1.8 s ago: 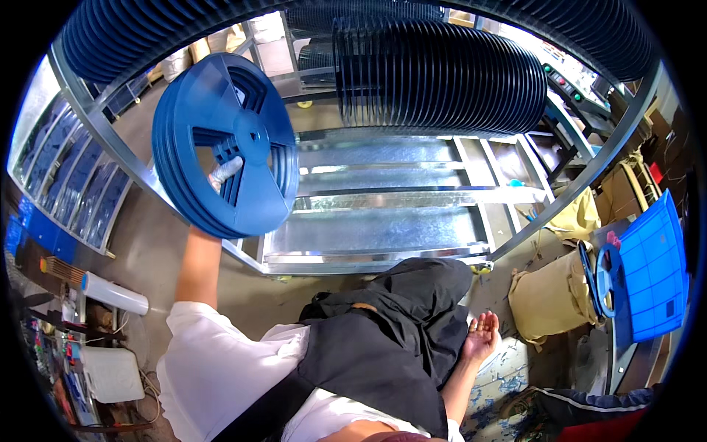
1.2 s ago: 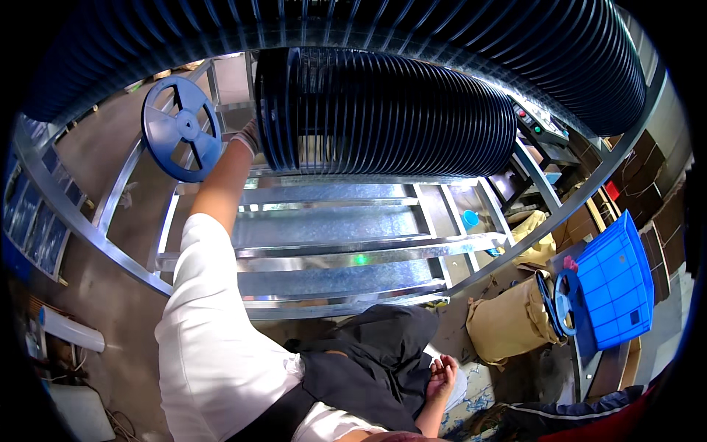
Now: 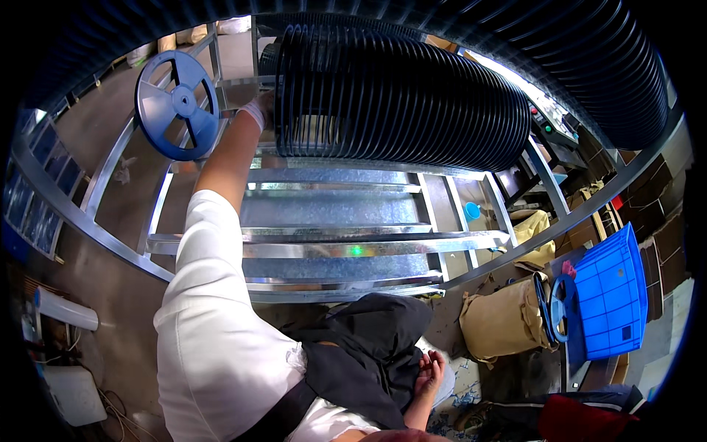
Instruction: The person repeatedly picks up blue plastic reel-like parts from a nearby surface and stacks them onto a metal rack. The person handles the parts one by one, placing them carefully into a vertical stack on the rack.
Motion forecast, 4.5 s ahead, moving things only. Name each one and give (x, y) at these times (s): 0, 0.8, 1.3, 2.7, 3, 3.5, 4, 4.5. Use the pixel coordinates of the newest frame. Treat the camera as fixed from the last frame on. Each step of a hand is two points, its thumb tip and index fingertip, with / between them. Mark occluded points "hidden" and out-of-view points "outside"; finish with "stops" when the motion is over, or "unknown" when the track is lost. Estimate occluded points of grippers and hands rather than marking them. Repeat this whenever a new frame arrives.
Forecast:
left hand: (287, 88)/(296, 96) (291, 97)/(299, 97) (275, 82)/(294, 82) (411, 249)/(427, 240) (446, 370)/(457, 370) (410, 376)/(412, 376) stops
right hand: (436, 362)/(438, 353) (433, 355)/(435, 346) (434, 357)/(436, 348) (426, 375)/(430, 369) outside unknown

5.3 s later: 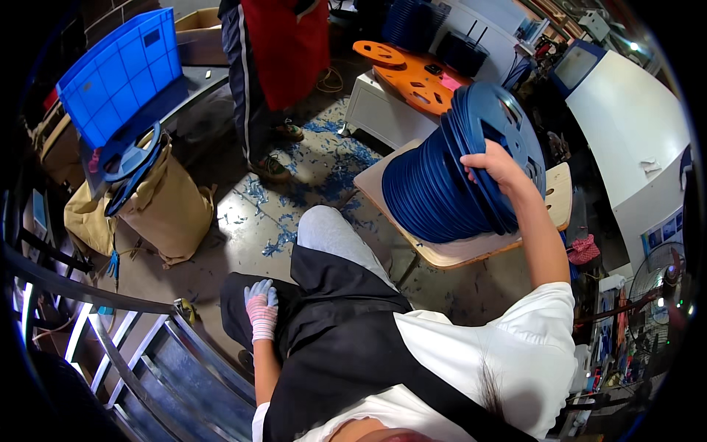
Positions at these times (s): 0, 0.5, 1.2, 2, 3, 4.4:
bunch of blue plastic reels: (499, 144) (341, 113) (221, 250) (271, 273) (179, 346) (229, 289)
bunch of blue plastic reels: (475, 160) (297, 140) (223, 274) (277, 273) (280, 271) (283, 264)
left hand: (274, 289)/(271, 282) (254, 292)/(255, 285) (224, 368)/(224, 359) (231, 335)/(217, 329) (196, 371)/(205, 332) (245, 309)/(215, 304)
right hand: (463, 159)/(465, 155) (353, 243)/(340, 197) (276, 306)/(260, 298) (334, 232)/(314, 246) (348, 237)/(333, 255) (340, 244)/(322, 259)

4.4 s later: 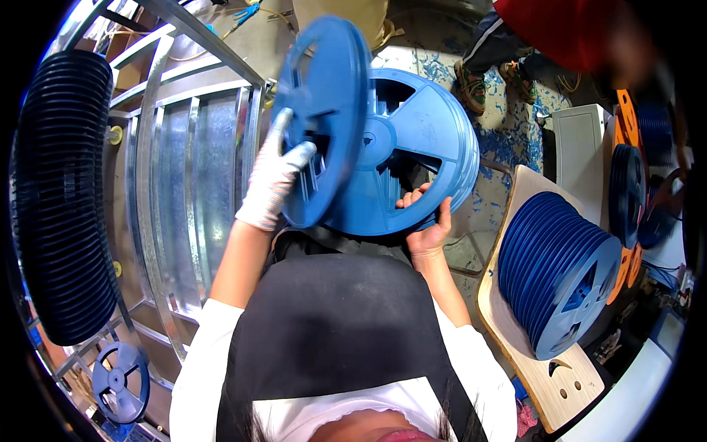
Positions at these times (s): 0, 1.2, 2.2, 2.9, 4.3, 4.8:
bunch of blue plastic reels: (320, 116) (238, 121) (195, 126) (357, 130) (188, 167) (167, 384)
bunch of blue plastic reels: (392, 149) (385, 144) (378, 141) (414, 152) (361, 136) (339, 126)
left hand: (314, 148)/(294, 115) (213, 156)/(273, 129) (216, 142)/(234, 118) (354, 164)/(333, 107) (183, 212)/(231, 154) (177, 400)/(167, 370)
right hand: (453, 196)/(425, 186) (437, 200)/(418, 187) (422, 199)/(415, 183) (407, 208)/(404, 184) (421, 183)/(403, 167) (408, 156)/(386, 147)

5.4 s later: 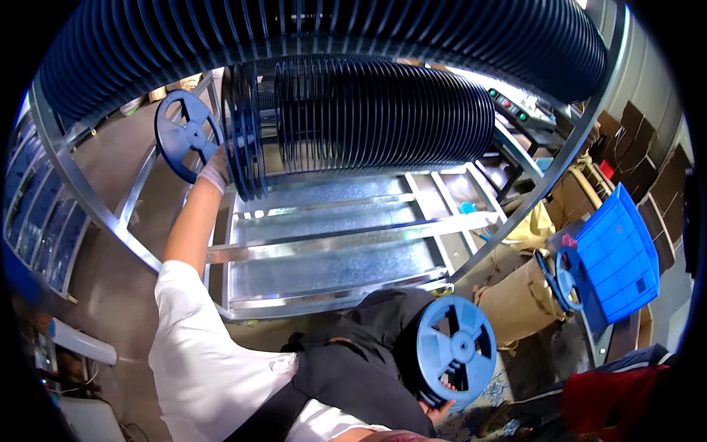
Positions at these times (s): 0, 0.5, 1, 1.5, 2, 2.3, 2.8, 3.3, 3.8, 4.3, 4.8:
bunch of blue plastic reels: (243, 130) (264, 124) (268, 127) (263, 125) hidden hidden hidden hidden hidden hidden hidden
bunch of blue plastic reels: (453, 349) (454, 352) (459, 355) (455, 354) (453, 352) (461, 362) (461, 366) (478, 300) (471, 309) (463, 280) (465, 318)
left hand: (239, 138)/(252, 135) (257, 115)/(271, 120) (255, 115)/(271, 116) (229, 95)/(252, 102) (368, 203)/(376, 173) (439, 351)/(459, 328) (440, 370)/(462, 343) (465, 292)/(477, 316) (463, 300)/(475, 323) (456, 292)/(458, 282) (457, 322)/(465, 295)
right hand: (455, 401)/(454, 385) (461, 400)/(461, 388) (459, 405)/(460, 392) (456, 403)/(456, 390) (444, 406)/(443, 392) (440, 412)/(440, 397) (442, 420)/(439, 397) (450, 421)/(449, 399) (450, 418)/(448, 399) (449, 416)/(448, 396) (449, 413)/(447, 393)

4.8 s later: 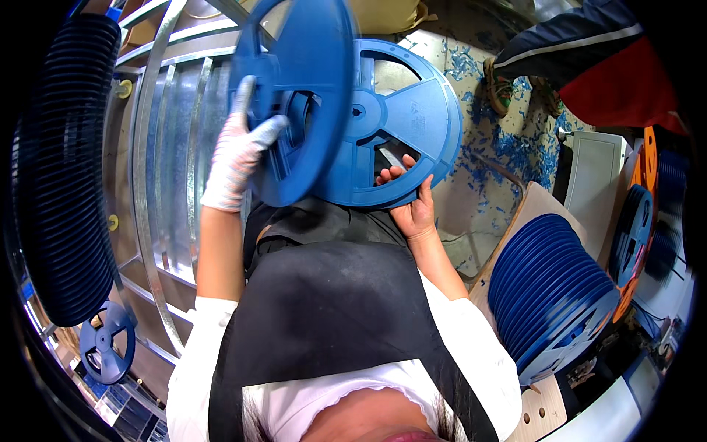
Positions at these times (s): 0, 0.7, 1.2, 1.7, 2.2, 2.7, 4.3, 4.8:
bunch of blue plastic reels: (293, 97) (345, 105) (237, 104) (206, 136) (214, 139) (279, 95) (160, 157) (126, 319)
left hand: (286, 120)/(260, 81) (320, 134)/(304, 79) (206, 145)/(256, 119) (184, 183)/(225, 154) (205, 168)/(253, 136) (271, 130)/(253, 84) (164, 194)/(214, 132) (153, 344)/(141, 278)
right hand: (434, 174)/(406, 155) (434, 185)/(400, 162) (446, 180)/(416, 161) (439, 173)/(422, 161) (446, 171)/(420, 153) (429, 170)/(401, 154) (383, 156)/(380, 135) (358, 115)/(364, 102)

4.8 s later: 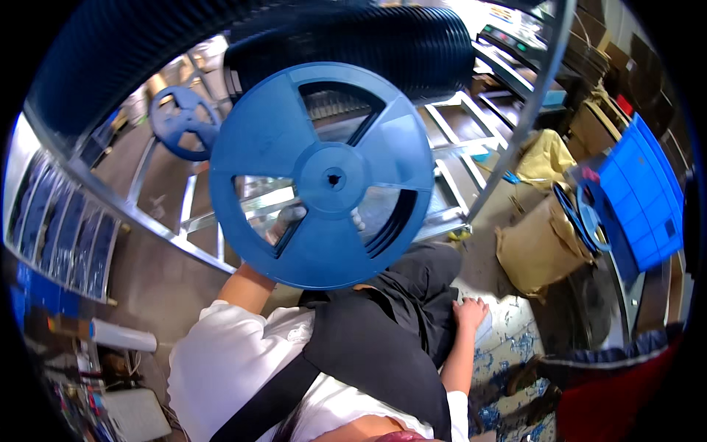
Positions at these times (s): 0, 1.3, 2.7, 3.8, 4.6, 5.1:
bunch of blue plastic reels: (326, 177) (237, 105) (220, 81) hidden hidden hidden
bunch of blue plastic reels: hidden hidden hidden outside outside (469, 301)
left hand: (305, 205)/(354, 191) (229, 98)/(243, 92) (222, 119)/(226, 102) (425, 284)/(437, 283) (428, 282)/(439, 283) (460, 221)/(469, 243)
right hand: (458, 302)/(466, 301) (462, 309)/(470, 309) (462, 313)/(473, 308) outside outside (424, 346)/(425, 343)

